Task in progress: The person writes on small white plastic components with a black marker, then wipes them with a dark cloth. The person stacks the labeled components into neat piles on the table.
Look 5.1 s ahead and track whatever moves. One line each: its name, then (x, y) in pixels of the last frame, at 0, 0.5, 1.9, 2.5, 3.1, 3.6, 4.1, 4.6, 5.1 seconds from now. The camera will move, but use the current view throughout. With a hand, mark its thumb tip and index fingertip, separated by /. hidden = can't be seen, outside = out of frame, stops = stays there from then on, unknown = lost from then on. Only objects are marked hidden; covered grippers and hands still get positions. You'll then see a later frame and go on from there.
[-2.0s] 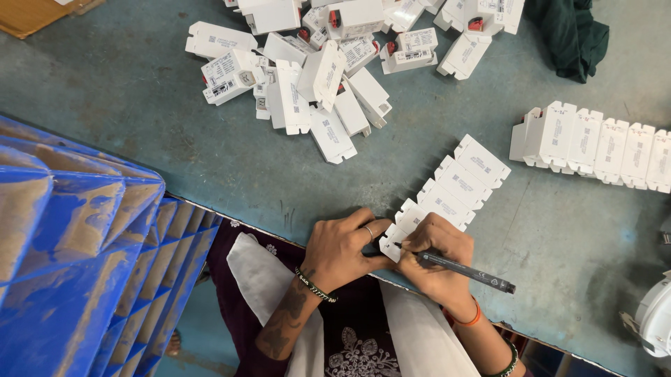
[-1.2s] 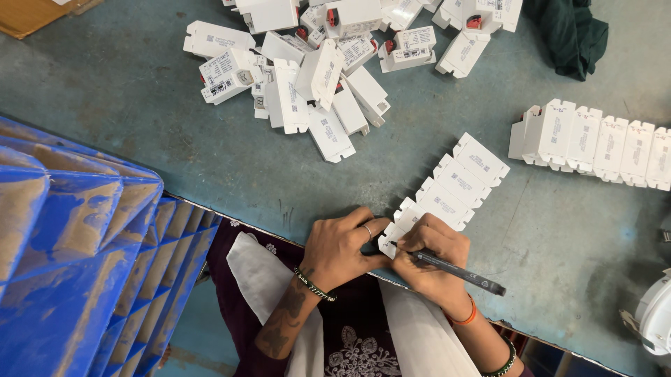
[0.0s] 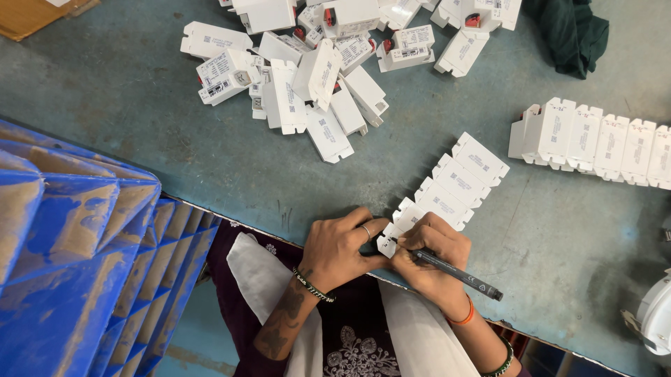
black marker: (448, 269) (465, 267) (459, 251) (459, 250) (460, 250) (460, 249) (459, 249) (461, 250) (490, 216)
black marker cap: (368, 249) (367, 251) (368, 252) (368, 252) (367, 251) (367, 251) (367, 251) (367, 252) (380, 185)
left hand: (391, 260)/(385, 221) (399, 267)/(385, 223) (399, 272)/(394, 206) (399, 273)/(394, 207) (398, 272)/(393, 207) (398, 273)/(392, 208) (397, 273)/(392, 208) (397, 274)/(392, 206) (404, 179)/(401, 175)
right hand: (402, 244)/(416, 251) (413, 249)/(423, 251) (412, 231)/(425, 234) (412, 229)/(426, 234) (413, 225)/(428, 232) (413, 225)/(428, 232) (415, 222)/(429, 230) (417, 227)/(429, 233) (444, 209)/(447, 207)

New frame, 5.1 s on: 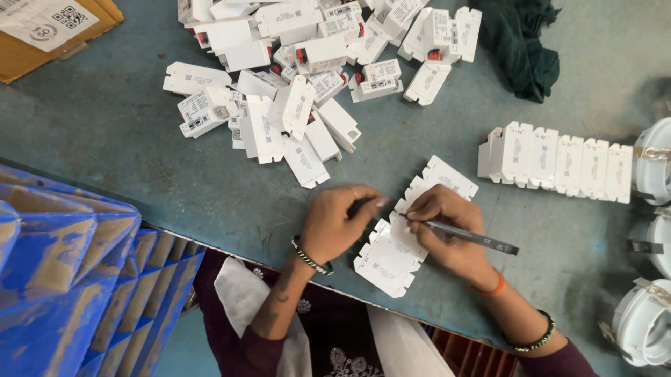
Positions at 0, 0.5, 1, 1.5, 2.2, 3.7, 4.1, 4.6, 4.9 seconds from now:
black marker: (461, 234) (456, 243) (455, 244) (456, 243) (456, 241) (456, 239) (457, 240) (480, 214) (469, 220)
black marker cap: (359, 206) (366, 213) (366, 214) (365, 215) (365, 215) (364, 215) (364, 214) (382, 193) (380, 195)
left hand: (380, 201)/(378, 196) (395, 212)/(389, 207) (394, 213)/(388, 208) (393, 213)/(387, 208) (394, 213)/(387, 209) (392, 213)/(386, 208) (391, 213)/(386, 209) (406, 191)/(402, 189) (404, 192)/(401, 188)
right hand: (419, 228)/(421, 226) (414, 230)/(418, 230) (412, 230)/(417, 229) (413, 230)/(417, 228) (414, 228)/(418, 228) (415, 223)/(422, 225) (417, 226)/(423, 226) (435, 204)/(442, 204) (427, 209)/(432, 208)

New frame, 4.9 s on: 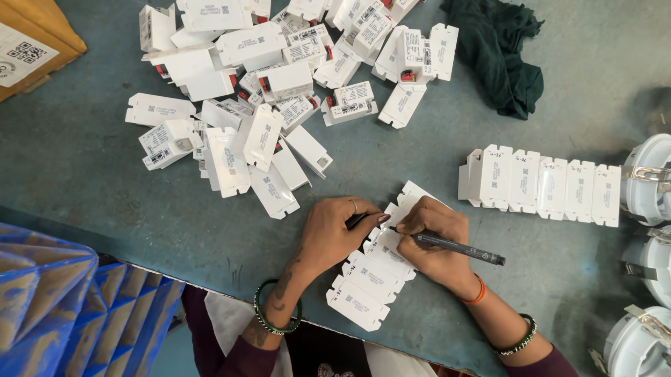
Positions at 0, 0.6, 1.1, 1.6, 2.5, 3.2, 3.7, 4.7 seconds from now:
black marker: (449, 246) (448, 247) (447, 247) (447, 246) (446, 245) (444, 243) (446, 244) (459, 231)
black marker cap: (356, 220) (355, 221) (355, 221) (354, 222) (353, 222) (352, 222) (351, 222) (367, 200)
left hand: (381, 216)/(378, 212) (380, 218)/(377, 213) (380, 218)/(378, 213) (378, 217)/(378, 213) (377, 218)/(376, 215) (376, 218)/(375, 214) (375, 218)/(374, 213) (395, 197)/(391, 193)
right hand: (405, 234)/(410, 233) (404, 235)/(408, 234) (405, 234)/(407, 232) (405, 232)/(409, 230) (405, 231)/(410, 230) (403, 227)/(411, 229) (404, 227)/(412, 230) (416, 215)/(421, 215)

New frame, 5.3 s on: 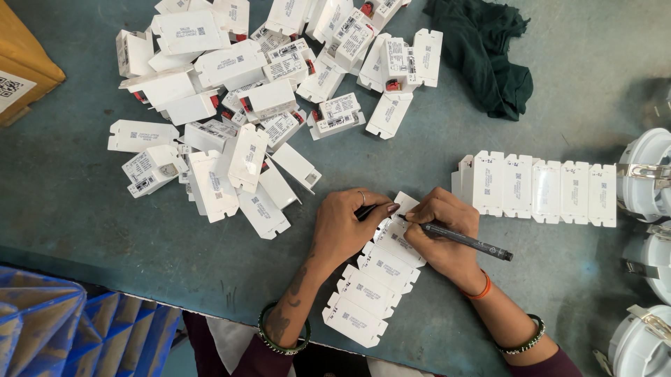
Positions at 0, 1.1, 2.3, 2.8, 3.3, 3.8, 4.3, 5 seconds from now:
black marker: (457, 238) (459, 236) (462, 234) (459, 232) (462, 232) (521, 267) outside outside
black marker cap: (365, 212) (365, 211) (365, 211) (364, 211) (365, 211) (335, 192) (282, 302) outside
left hand: (392, 206)/(388, 202) (393, 207)/(389, 203) (391, 206)/(389, 200) (390, 206)/(389, 201) (390, 206)/(389, 199) (347, 193)/(343, 158) (298, 312)/(283, 281) outside/(322, 367)
right hand: (413, 222)/(420, 224) (417, 220)/(423, 222) (419, 215)/(429, 222) (419, 214)/(428, 219) (421, 214)/(430, 220) (478, 243)/(479, 231) outside/(378, 376) outside

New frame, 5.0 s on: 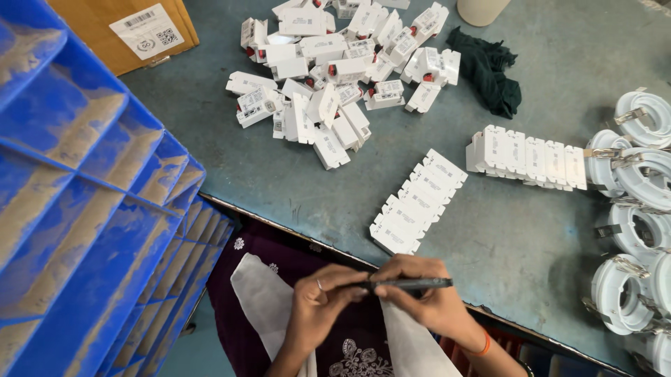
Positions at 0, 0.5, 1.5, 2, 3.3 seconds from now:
black marker: (407, 284) (457, 299) hidden hidden (501, 242)
black marker cap: (362, 285) (413, 309) hidden hidden hidden
left hand: (359, 288)/(363, 271) (406, 306)/(412, 312) (411, 289)/(370, 241) (400, 281)/(370, 240) (411, 144)/(420, 126)
right hand: (379, 289)/(380, 282) (421, 312)/(422, 304) (438, 175)/(443, 153) (444, 175)/(450, 150) (464, 177)/(467, 163)

